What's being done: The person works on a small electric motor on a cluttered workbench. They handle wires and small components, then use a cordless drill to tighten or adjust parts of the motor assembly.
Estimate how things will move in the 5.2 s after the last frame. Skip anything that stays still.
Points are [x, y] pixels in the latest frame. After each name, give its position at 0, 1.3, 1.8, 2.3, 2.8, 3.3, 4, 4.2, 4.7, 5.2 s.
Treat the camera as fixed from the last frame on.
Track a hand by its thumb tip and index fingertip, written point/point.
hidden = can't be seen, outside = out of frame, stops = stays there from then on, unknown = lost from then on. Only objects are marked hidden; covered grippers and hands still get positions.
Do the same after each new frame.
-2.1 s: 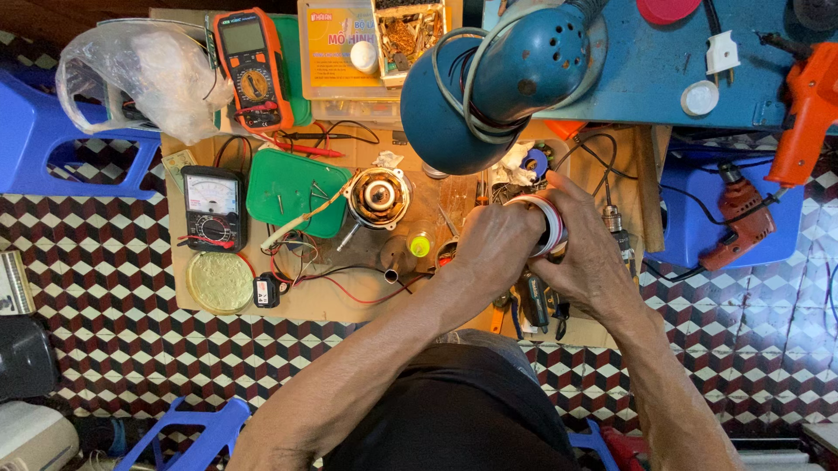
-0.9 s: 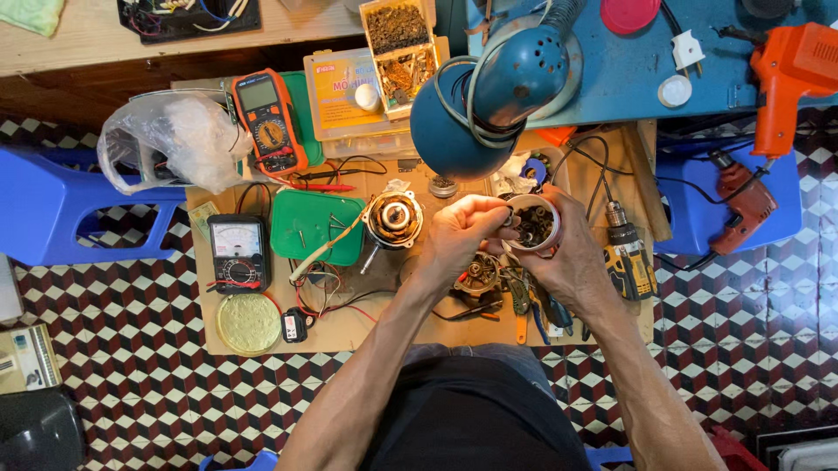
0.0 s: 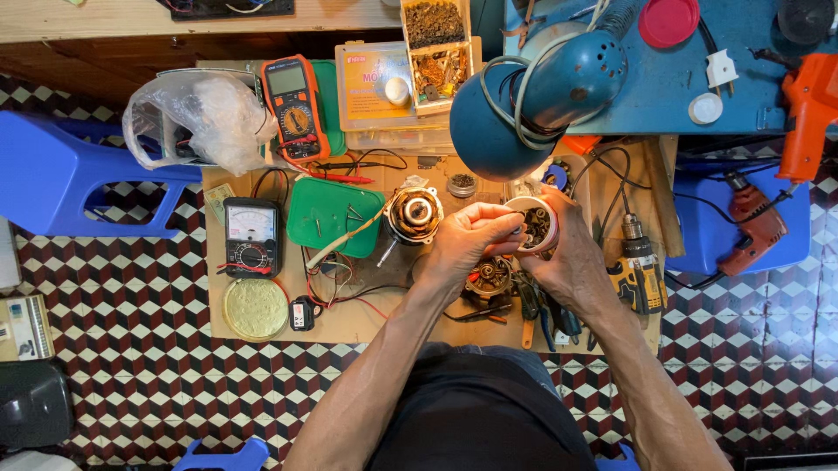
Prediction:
white plastic jar with red label: [532, 225] [677, 75] [672, 71] stops
small dark washer: [522, 230] [536, 206] [511, 217] [508, 215] [509, 210] [506, 206] [501, 202] [501, 201] [501, 205] [496, 208]
left hand: [512, 219]/[513, 215] [523, 196]/[529, 194] [493, 213]/[501, 211] [494, 214]/[499, 212] [497, 211]/[499, 207] [496, 211]/[498, 203] [484, 205]/[489, 199] [486, 206]/[489, 200] [491, 215]/[492, 205] [488, 219]/[487, 210]
right hand: [514, 254]/[537, 194] [632, 88]/[709, 53] [529, 218]/[526, 211] [519, 219]/[515, 212] [519, 213]/[516, 210] [510, 213]/[509, 205] [508, 220]/[509, 210] stops

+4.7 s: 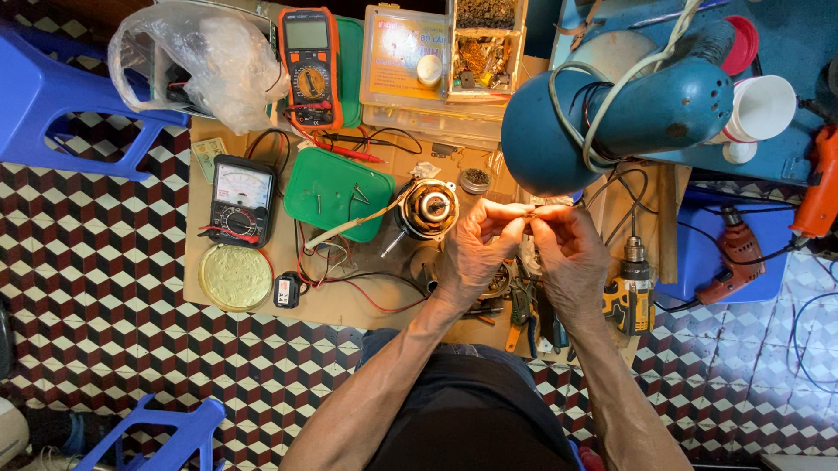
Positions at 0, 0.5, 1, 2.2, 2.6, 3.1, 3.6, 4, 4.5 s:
small dark washer: [530, 212] [525, 214] [526, 217] [545, 237] [581, 232] [550, 217] [523, 227] [523, 229] [522, 218]
left hand: [521, 222]/[522, 211] [515, 224]/[515, 215] [514, 226]/[513, 217] [538, 244]/[535, 239] [569, 238]/[567, 235] [543, 223]/[542, 209] [510, 228]/[519, 219] [514, 221]/[521, 224] [506, 219]/[519, 221]
right hand: [538, 224]/[540, 214] [534, 229]/[541, 218] [534, 231]/[540, 220] [769, 101]/[768, 98] [780, 101]/[783, 100] [631, 201]/[630, 197] [539, 223]/[533, 218] [534, 224]/[532, 219] [541, 218]/[534, 219]

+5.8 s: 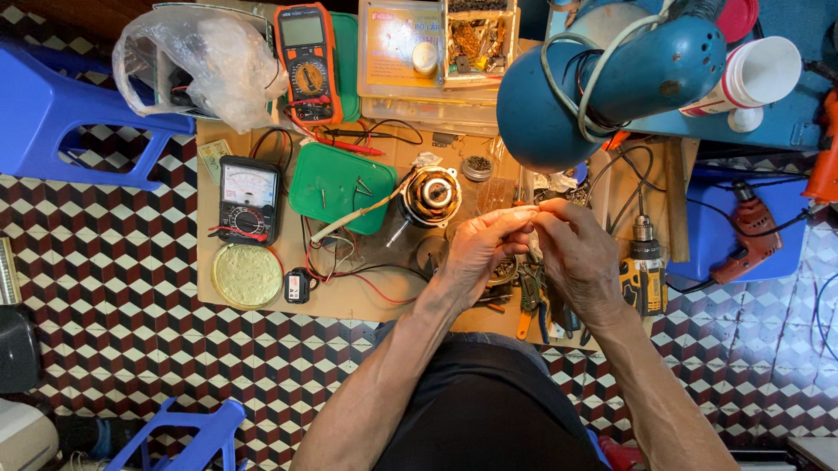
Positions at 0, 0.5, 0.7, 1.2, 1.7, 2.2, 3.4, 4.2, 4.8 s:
small dark washer: [536, 213] [527, 213] [526, 210] [528, 213] [525, 210] [517, 203] [529, 210] [518, 203] [538, 198]
crumpled white tissue: [560, 181] [560, 181] [560, 181] [560, 181] [560, 181] [560, 181] [560, 181] [560, 181] [574, 169]
left hand: [517, 214]/[534, 214] [515, 212]/[526, 210] [517, 211]/[525, 207] [507, 203]/[529, 210] [516, 206]/[521, 212] [507, 192]/[521, 206] [516, 208]/[524, 211] [507, 203]/[512, 206] [533, 198]/[535, 206]
right hand: [538, 231]/[537, 216] [533, 219]/[528, 218] [531, 218]/[525, 218] [535, 221]/[531, 219] [533, 214]/[531, 215] [525, 207]/[520, 207] [537, 212]/[532, 220] [545, 203]/[537, 206] [577, 172]/[575, 173]

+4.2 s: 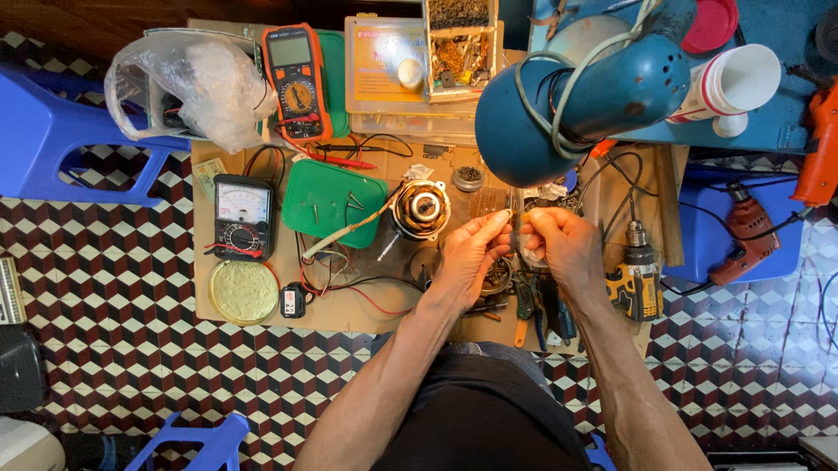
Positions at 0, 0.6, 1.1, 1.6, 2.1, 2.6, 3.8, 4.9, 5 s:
small dark washer: [511, 215] [530, 210] [541, 228] [552, 218] [542, 213] [549, 217] [549, 211] [355, 259] [354, 259]
crumpled white tissue: [550, 191] [566, 179] [550, 227] [556, 207] [551, 205] [553, 211] [554, 215] [558, 196] [558, 196]
left hand: [500, 215]/[505, 217] [525, 210]/[528, 217] [537, 225]/[534, 233] [550, 218]/[550, 223] [535, 213]/[540, 217] [541, 218]/[539, 220] [543, 212]/[540, 211] [347, 260]/[353, 259] [346, 260]/[353, 259]
right hand: [537, 214]/[530, 217] [570, 182]/[569, 182] [551, 224]/[543, 222] [567, 212]/[557, 216] [569, 207]/[557, 204] [564, 212]/[552, 213] [564, 215]/[554, 214] [522, 216]/[519, 213] [523, 222]/[519, 222]

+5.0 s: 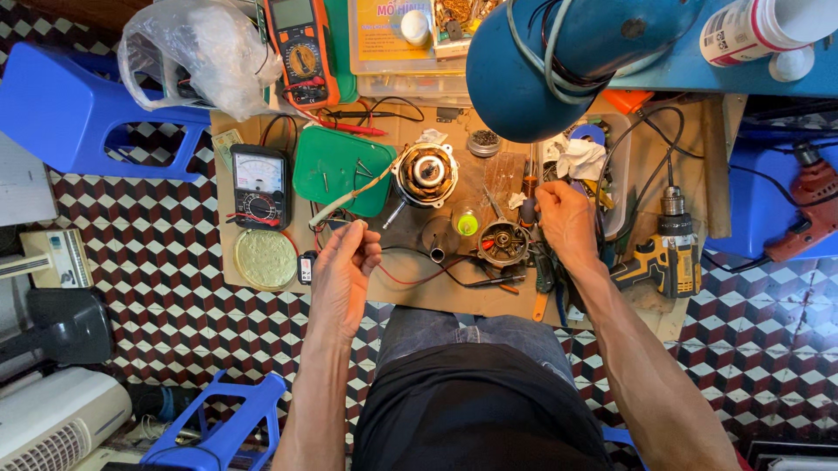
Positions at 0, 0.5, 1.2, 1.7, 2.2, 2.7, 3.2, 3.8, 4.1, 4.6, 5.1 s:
small dark washer: [363, 226] [389, 244] [376, 272] [368, 270] [372, 260] [365, 258] [369, 255] [414, 234] [416, 233] [418, 224] [454, 156]
left hand: [353, 227]/[362, 227] [373, 224]/[385, 222] [362, 253]/[374, 250] [356, 249]/[368, 249] [361, 236]/[377, 235] [355, 235]/[370, 234] [360, 230]/[376, 230] [394, 207]/[415, 203] [402, 204]/[420, 203] [411, 205]/[431, 203] [406, 176]/[419, 175]
right hand: [542, 190]/[539, 190] [507, 244]/[512, 235] [507, 241]/[510, 233] [513, 244]/[514, 239] [475, 186]/[475, 186] [452, 162]/[456, 164] [453, 162]/[455, 168] [419, 232]/[419, 232] [415, 234]/[420, 227] [420, 234]/[423, 222] [464, 156]/[467, 154]

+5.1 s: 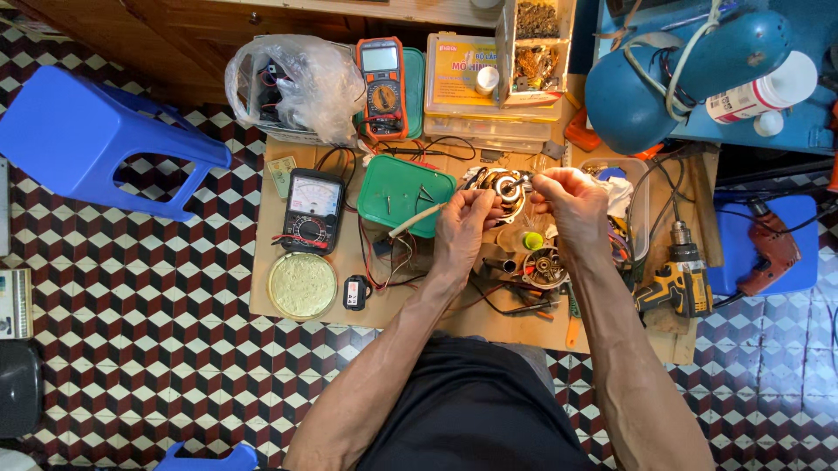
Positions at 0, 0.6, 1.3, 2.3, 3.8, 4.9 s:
left hand: [489, 193]/[491, 196] [518, 177]/[515, 180] [519, 176]/[517, 183] [473, 192]/[477, 195] [479, 209]/[481, 211] [468, 207]/[470, 211]
right hand: [540, 180]/[540, 180] [533, 179]/[528, 174] [528, 185]/[528, 180] [527, 181]/[523, 180] [520, 186]/[524, 176] [522, 188]/[519, 179]

